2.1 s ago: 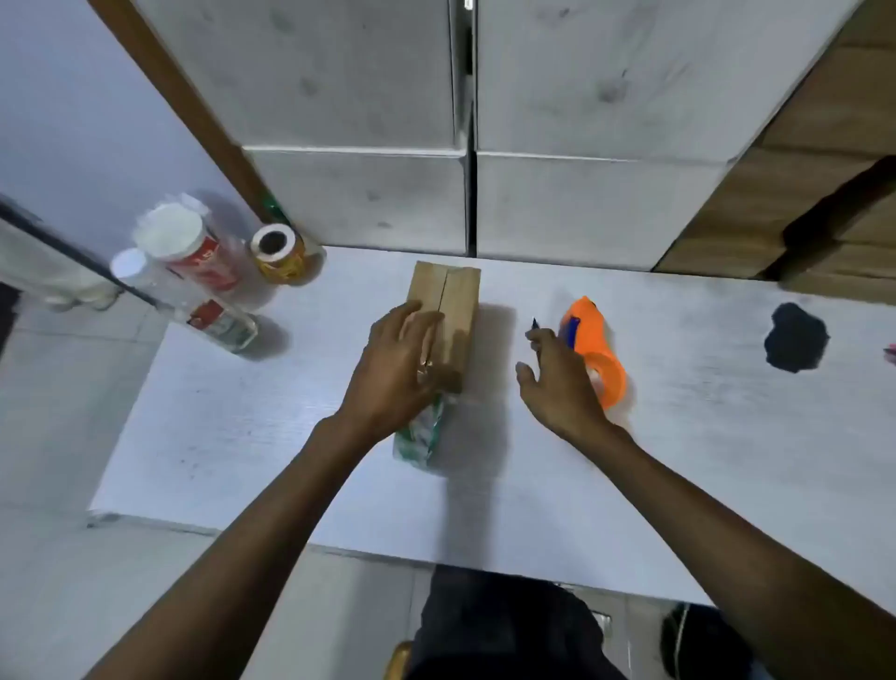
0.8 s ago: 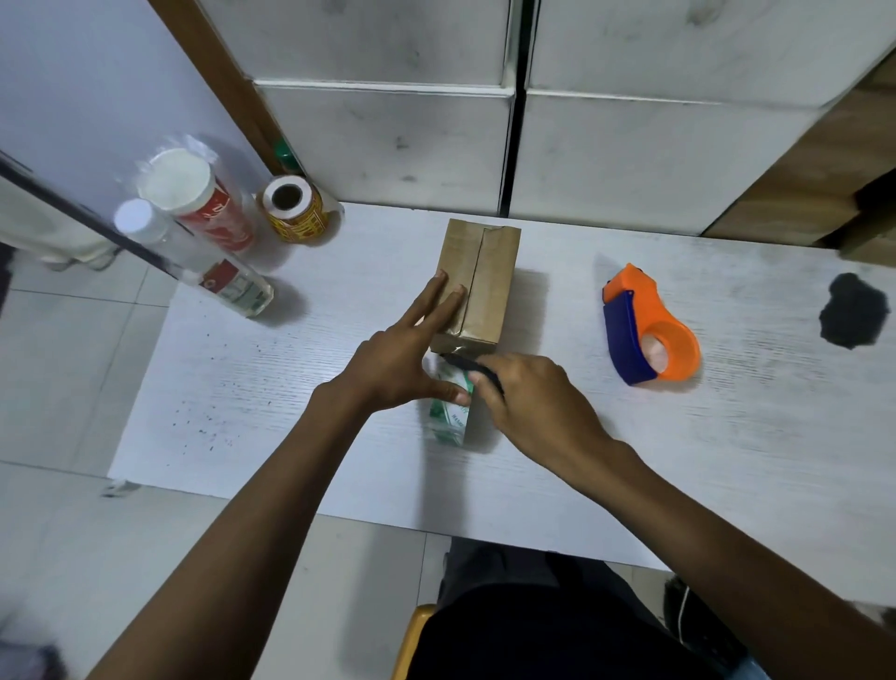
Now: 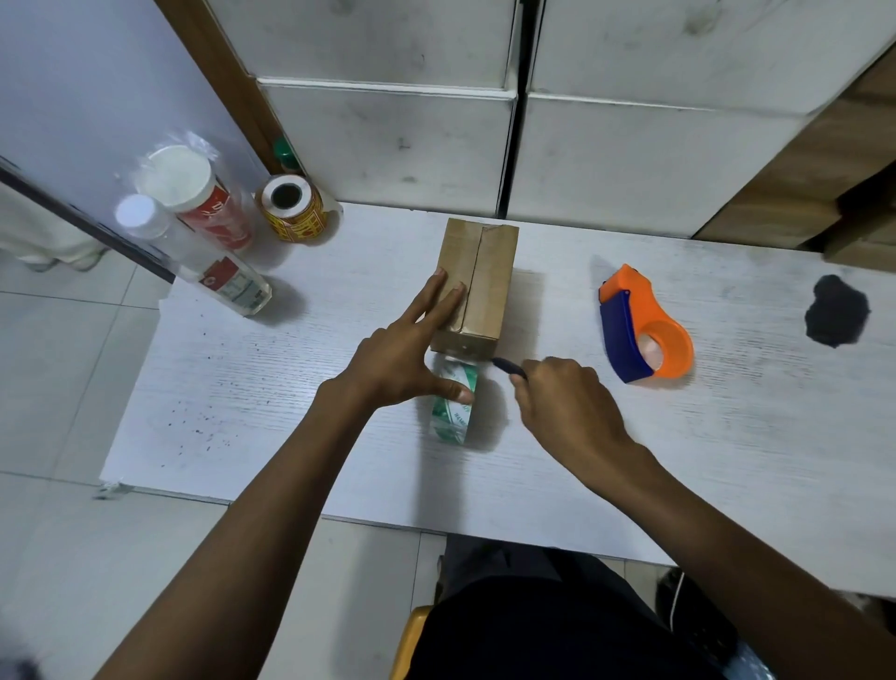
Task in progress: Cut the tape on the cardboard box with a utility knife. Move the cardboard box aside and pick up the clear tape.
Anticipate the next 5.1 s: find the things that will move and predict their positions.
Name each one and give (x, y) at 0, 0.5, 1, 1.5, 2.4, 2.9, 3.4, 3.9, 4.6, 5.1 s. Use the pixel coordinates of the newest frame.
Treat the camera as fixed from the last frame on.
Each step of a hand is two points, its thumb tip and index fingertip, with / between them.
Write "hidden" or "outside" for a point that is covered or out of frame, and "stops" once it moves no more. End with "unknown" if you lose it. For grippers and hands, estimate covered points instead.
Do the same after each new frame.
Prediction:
small brown cardboard box: (473, 287) (475, 284) (475, 285) (477, 288) (478, 288) (471, 290) (464, 287) (475, 265) stops
black utility knife: (512, 369) (524, 375) (475, 368) (515, 377) (576, 348) (555, 329) stops
clear tape roll with green print: (454, 402) (454, 404) (452, 406) (456, 403) (458, 407) (456, 404) (450, 412) (454, 434) (438, 443) (443, 444)
left hand: (470, 399)/(462, 283) (469, 400)/(463, 283) (468, 403)/(463, 285) (469, 402)/(465, 285) (475, 415)/(448, 271) (469, 397)/(443, 370) (465, 419)/(458, 374) (463, 438)/(460, 384) (451, 410)/(457, 414) (453, 426)/(448, 405)
right hand: (516, 372)/(528, 383) (533, 397)/(529, 402) (491, 384)/(495, 369) (538, 396)/(543, 385) (569, 375)/(580, 377) (466, 308)/(506, 262) (468, 313)/(496, 250) (473, 284)/(502, 219) (461, 424)/(454, 410) (464, 428)/(453, 425)

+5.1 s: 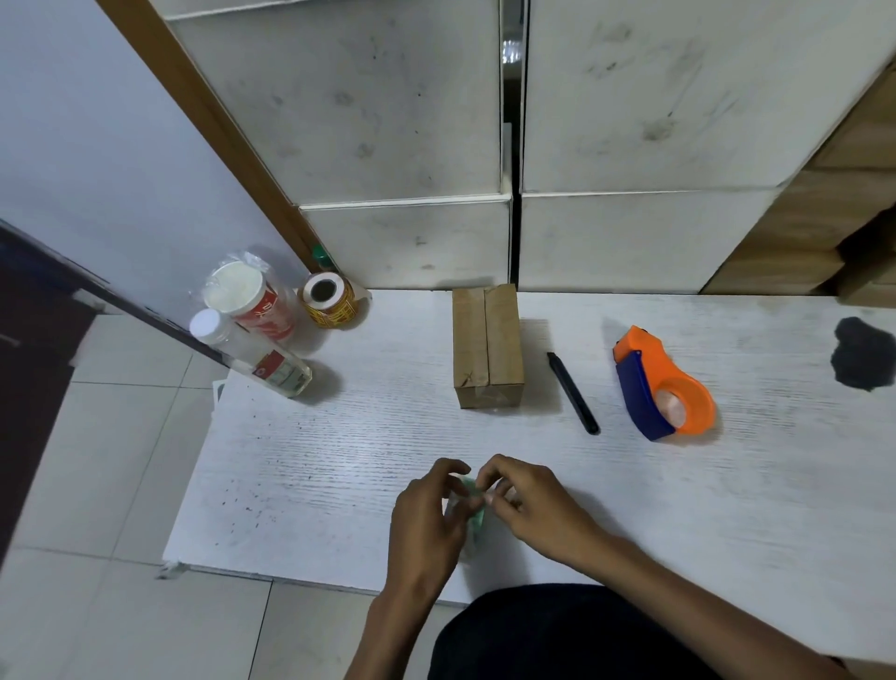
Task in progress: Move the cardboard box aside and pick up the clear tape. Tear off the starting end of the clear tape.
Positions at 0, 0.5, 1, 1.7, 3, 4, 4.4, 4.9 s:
clear tape roll with green print: (470, 513) (465, 564) (462, 567) (460, 564) (500, 439) (504, 447) stops
left hand: (480, 495)/(473, 475) (459, 545)/(457, 523) (460, 544)/(456, 530) (449, 553)/(454, 548) (467, 460)/(468, 447) (477, 380)/(486, 369) (480, 379)/(485, 369) (484, 388)/(482, 371)
right hand: (490, 496)/(479, 494) (467, 543)/(471, 544) (467, 534)/(467, 529) (465, 551)/(461, 540) (492, 483)/(495, 463) (502, 378)/(506, 373) (501, 381)/(504, 372) (519, 394)/(503, 366)

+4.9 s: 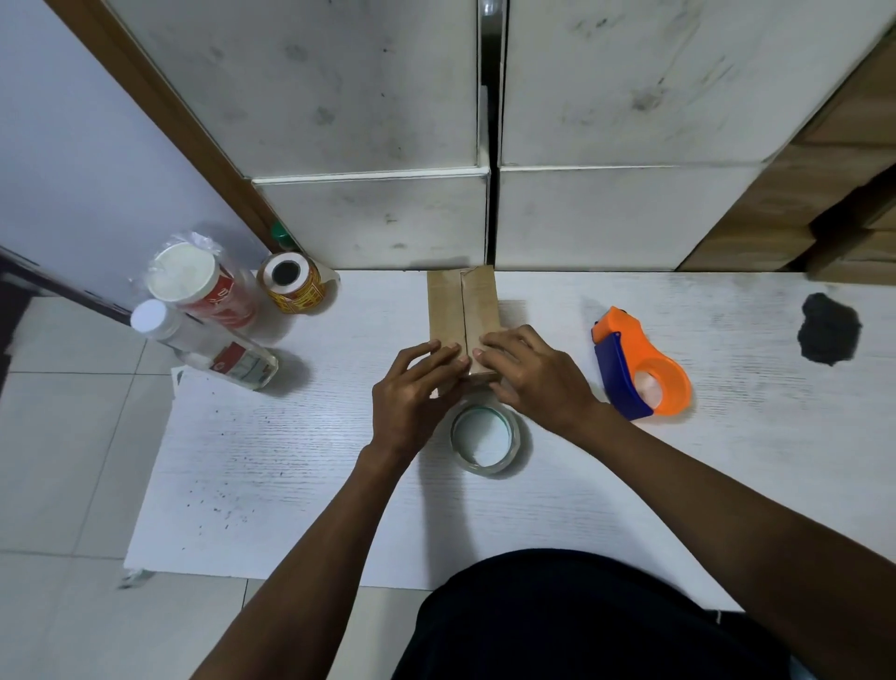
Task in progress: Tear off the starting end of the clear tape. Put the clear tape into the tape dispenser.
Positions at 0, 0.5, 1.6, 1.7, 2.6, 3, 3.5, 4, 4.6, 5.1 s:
black utility knife: hidden (549, 370) (554, 346) (554, 345) (557, 335) (569, 328) (556, 342) (541, 353) (545, 351) (549, 365)
clear tape roll with green print: (484, 437) (484, 437) (511, 440) (512, 440) (515, 444) (515, 444) (515, 441) (516, 441) (521, 439) (582, 404)
left hand: (463, 376)/(461, 358) (450, 391)/(450, 359) (496, 438)/(488, 410) (496, 439)/(488, 412) (500, 447)/(488, 417) (501, 444)/(488, 417) (498, 446)/(487, 418) (500, 446)/(484, 417) (503, 448)/(496, 416) (550, 416)/(535, 379)
right hand: (499, 381)/(483, 352) (548, 397)/(575, 390) (567, 366)/(562, 383) (570, 368)/(561, 383) (582, 356)/(605, 412) (588, 353)/(595, 398) (569, 364)/(557, 367) (553, 359)/(550, 375) (538, 356)/(561, 375) (615, 397)/(605, 389)

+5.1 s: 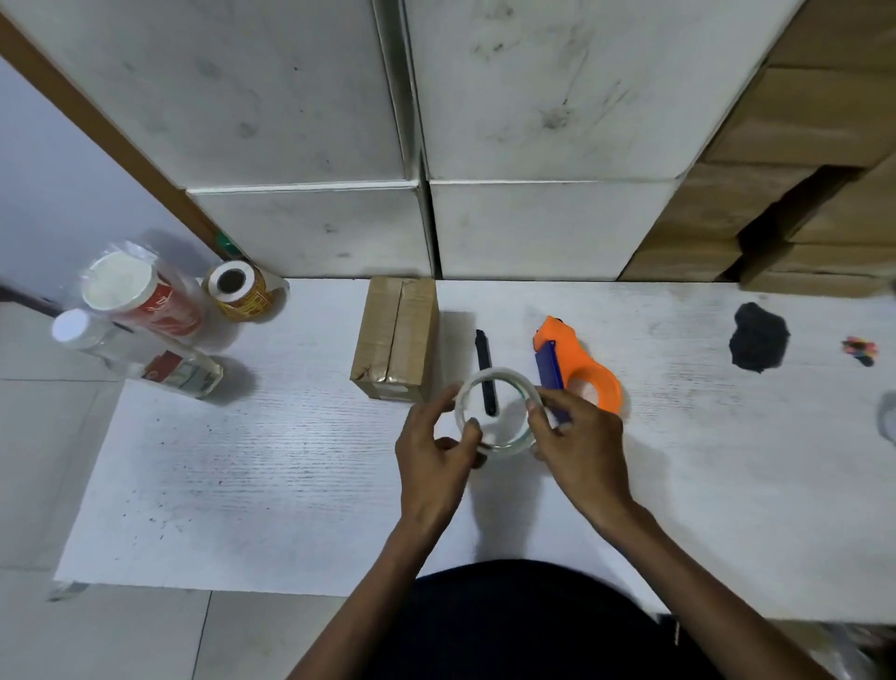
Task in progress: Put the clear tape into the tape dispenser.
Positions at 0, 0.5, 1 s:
clear tape roll with green print: (498, 412) (639, 372) (663, 378)
left hand: (472, 424)/(459, 388) (619, 374)/(606, 344) (578, 431)/(573, 415)
right hand: (534, 405)/(525, 398) (682, 373)/(672, 372) (700, 387)/(699, 392)

